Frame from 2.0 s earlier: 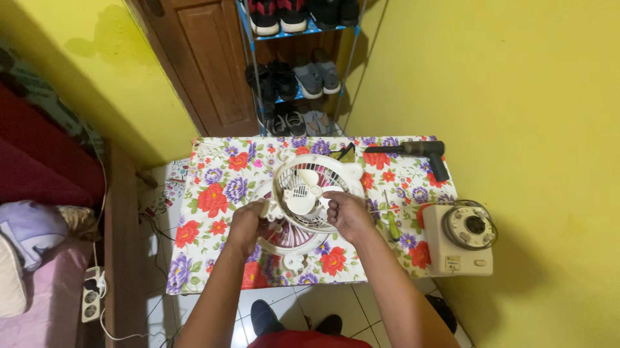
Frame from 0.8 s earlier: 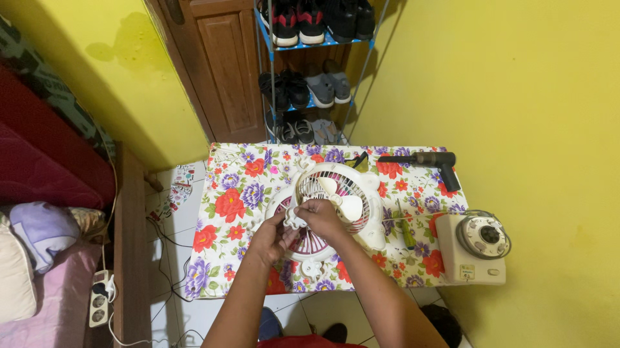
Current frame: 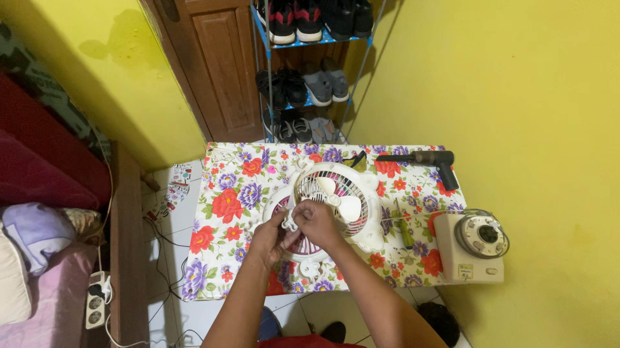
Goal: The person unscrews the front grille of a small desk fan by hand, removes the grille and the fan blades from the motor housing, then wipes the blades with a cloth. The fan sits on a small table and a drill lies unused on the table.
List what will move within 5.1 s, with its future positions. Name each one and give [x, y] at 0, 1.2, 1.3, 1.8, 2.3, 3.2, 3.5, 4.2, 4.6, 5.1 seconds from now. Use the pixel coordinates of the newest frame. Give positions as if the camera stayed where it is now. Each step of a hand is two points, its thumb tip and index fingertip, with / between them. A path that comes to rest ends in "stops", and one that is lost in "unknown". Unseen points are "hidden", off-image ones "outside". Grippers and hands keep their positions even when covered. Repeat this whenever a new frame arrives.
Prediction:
white fan motor housing with rear grille: [331, 201] [333, 202] [333, 201] [333, 202] [334, 202] [339, 202] [338, 202] [341, 204] [341, 210] [330, 219]
small metal screws: hidden hidden hidden hidden hidden hidden hidden [323, 212] [338, 217] [402, 222]
left hand: [284, 210]/[289, 216] [284, 210]/[290, 211] [284, 210]/[290, 212] [283, 210]/[290, 211] [284, 208]/[291, 213] [289, 210]/[297, 212] [282, 211]/[294, 214] [306, 185]/[322, 191] [311, 185]/[326, 191] [332, 186]/[341, 192]
right hand: [295, 216]/[295, 216] [295, 213]/[297, 213] [293, 213]/[296, 214] [291, 213]/[298, 213] [293, 211]/[298, 214] [304, 219]/[303, 220] [305, 216]/[304, 216] [331, 196]/[318, 194] [348, 201]/[335, 203] [411, 207]/[400, 209]

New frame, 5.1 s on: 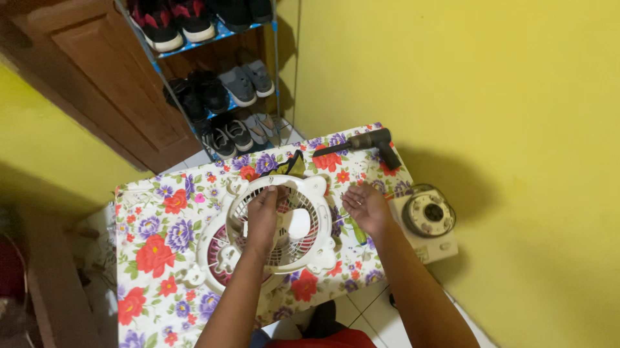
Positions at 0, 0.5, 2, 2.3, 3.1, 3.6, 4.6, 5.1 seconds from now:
white three-blade fan propeller: [289, 222] [289, 222] [270, 218] [269, 217] [279, 202] [254, 190] [186, 180] [194, 164]
yellow cloth with black trim: [289, 166] [289, 166] [289, 166] [289, 166] [289, 166] [289, 166] [284, 166] [249, 146]
left hand: [272, 189]/[285, 191] [255, 195]/[268, 195] [253, 225]/[234, 211] [243, 227]/[231, 213] [242, 217]/[230, 215] [265, 195]/[263, 197] [204, 190]/[202, 188] [209, 170]/[207, 165]
right hand: [362, 184]/[351, 189] [364, 183]/[354, 195] [281, 230]/[280, 215] [280, 232]/[279, 215] [286, 217]/[294, 197] [270, 208]/[264, 188] [294, 156]/[304, 154] [265, 140]/[271, 122]

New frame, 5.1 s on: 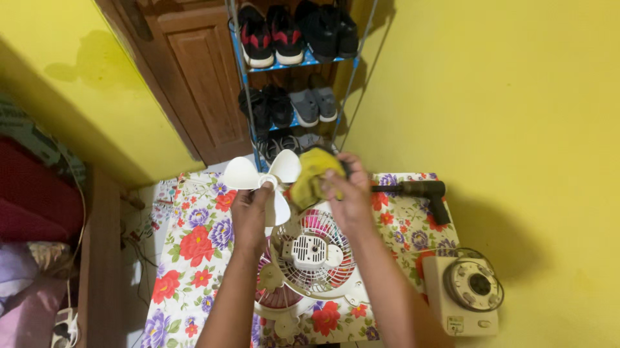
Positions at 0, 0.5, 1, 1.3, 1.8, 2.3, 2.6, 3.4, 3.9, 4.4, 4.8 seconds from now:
white three-blade fan propeller: [267, 182] [276, 181] [302, 197] [263, 201] [208, 220] [186, 235] [188, 234] [217, 246] [188, 218] [184, 208] [167, 220]
yellow cloth with black trim: [315, 175] [291, 166] [331, 188] [296, 193] [250, 206] [281, 215] [224, 225] [275, 217] [252, 211] [250, 202] [253, 208]
left hand: [267, 185]/[266, 180] [275, 185]/[282, 183] [298, 201]/[305, 206] [261, 205]/[271, 206] [206, 223]/[220, 224] [178, 240]/[200, 240] [182, 237]/[206, 230] [207, 249]/[227, 248] [179, 220]/[198, 220] [144, 246]/[166, 204] [130, 236]/[151, 212]
right hand: [329, 172]/[337, 156] [299, 183]/[297, 155] [335, 157]/[333, 153] [280, 199]/[304, 171] [232, 214]/[258, 189] [295, 199]/[279, 193] [227, 233]/[242, 195] [275, 202]/[268, 211] [247, 196]/[246, 193] [247, 181]/[239, 176] [252, 193]/[247, 196]

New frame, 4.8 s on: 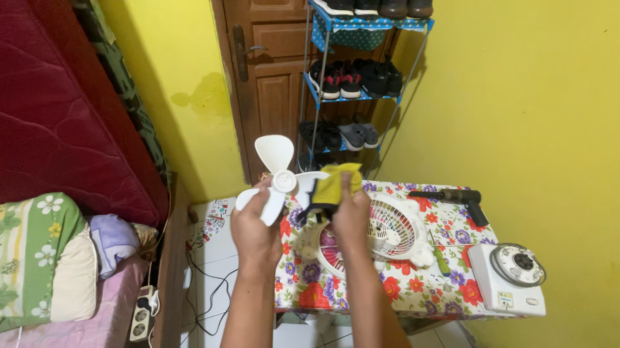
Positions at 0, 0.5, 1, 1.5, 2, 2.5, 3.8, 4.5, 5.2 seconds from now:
white three-blade fan propeller: [284, 182] [293, 193] [294, 193] [299, 196] [283, 193] [291, 199] [311, 207] [307, 212] [282, 201]
yellow cloth with black trim: [334, 188] [316, 202] [321, 194] [320, 208] [324, 205] [324, 204] [347, 192] [354, 192] [322, 194]
left hand: [262, 188]/[272, 177] [257, 196]/[278, 191] [261, 196]/[280, 190] [263, 198]/[281, 192] [249, 196]/[269, 190] [255, 203]/[273, 197] [307, 203]/[314, 203] [306, 200]/[312, 208] [277, 190]/[286, 198]
right hand: [338, 173]/[326, 182] [310, 193]/[311, 195] [309, 196]/[310, 193] [308, 205]/[310, 199] [318, 201]/[315, 198] [322, 194]/[320, 194] [329, 205]/[337, 181] [352, 191]/[353, 174] [317, 202]/[322, 178]

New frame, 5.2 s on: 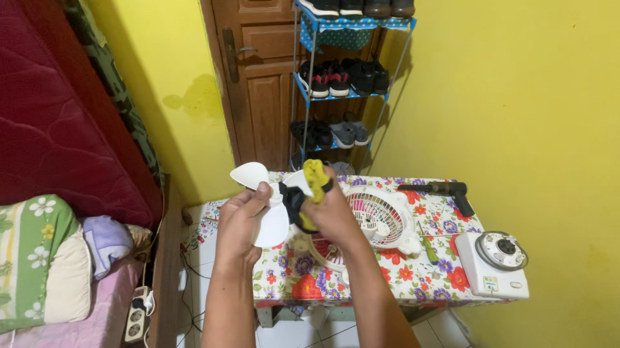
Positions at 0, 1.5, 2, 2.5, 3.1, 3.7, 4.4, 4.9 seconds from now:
white three-blade fan propeller: [272, 194] [284, 196] [270, 192] [277, 194] [270, 194] [279, 202] [267, 177] [242, 190]
yellow cloth with black trim: [311, 188] [323, 179] [303, 184] [320, 183] [311, 189] [322, 196] [307, 199] [335, 192]
left hand: [266, 184]/[276, 191] [277, 189]/[287, 191] [261, 186]/[272, 187] [271, 187]/[280, 185] [264, 187]/[272, 185] [273, 195]/[282, 199] [269, 183]/[269, 178] [237, 186]/[234, 181]
right hand: [306, 195]/[310, 171] [319, 181]/[320, 166] [296, 199]/[309, 160] [315, 184]/[315, 165] [303, 193]/[307, 176] [309, 195]/[313, 179] [299, 192]/[301, 193] [349, 180]/[341, 179]

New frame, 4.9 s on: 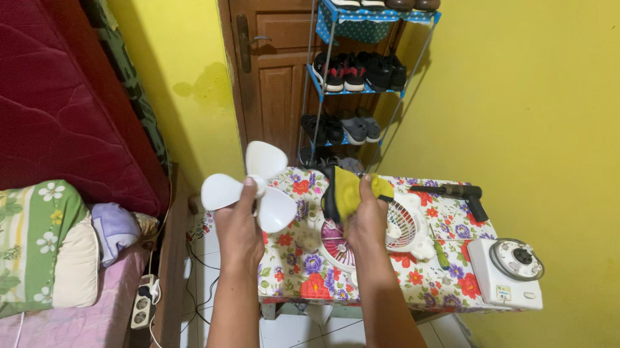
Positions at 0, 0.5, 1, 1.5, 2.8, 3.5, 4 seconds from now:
white three-blade fan propeller: [255, 186] [287, 188] [294, 193] [292, 198] [297, 212] [293, 210] [298, 207]
yellow cloth with black trim: [349, 191] [328, 184] [325, 189] [332, 190] [326, 206] [318, 204] [326, 193]
left hand: [250, 182]/[247, 176] [286, 186]/[290, 187] [291, 187]/[302, 198] [288, 192]/[300, 205] [301, 210]/[301, 219] [298, 208]/[298, 212] [302, 202]/[302, 207]
right hand: [364, 180]/[355, 178] [318, 196]/[325, 177] [311, 197]/[331, 170] [321, 189]/[332, 171] [310, 203]/[318, 198] [307, 209]/[310, 193] [313, 195]/[316, 183]

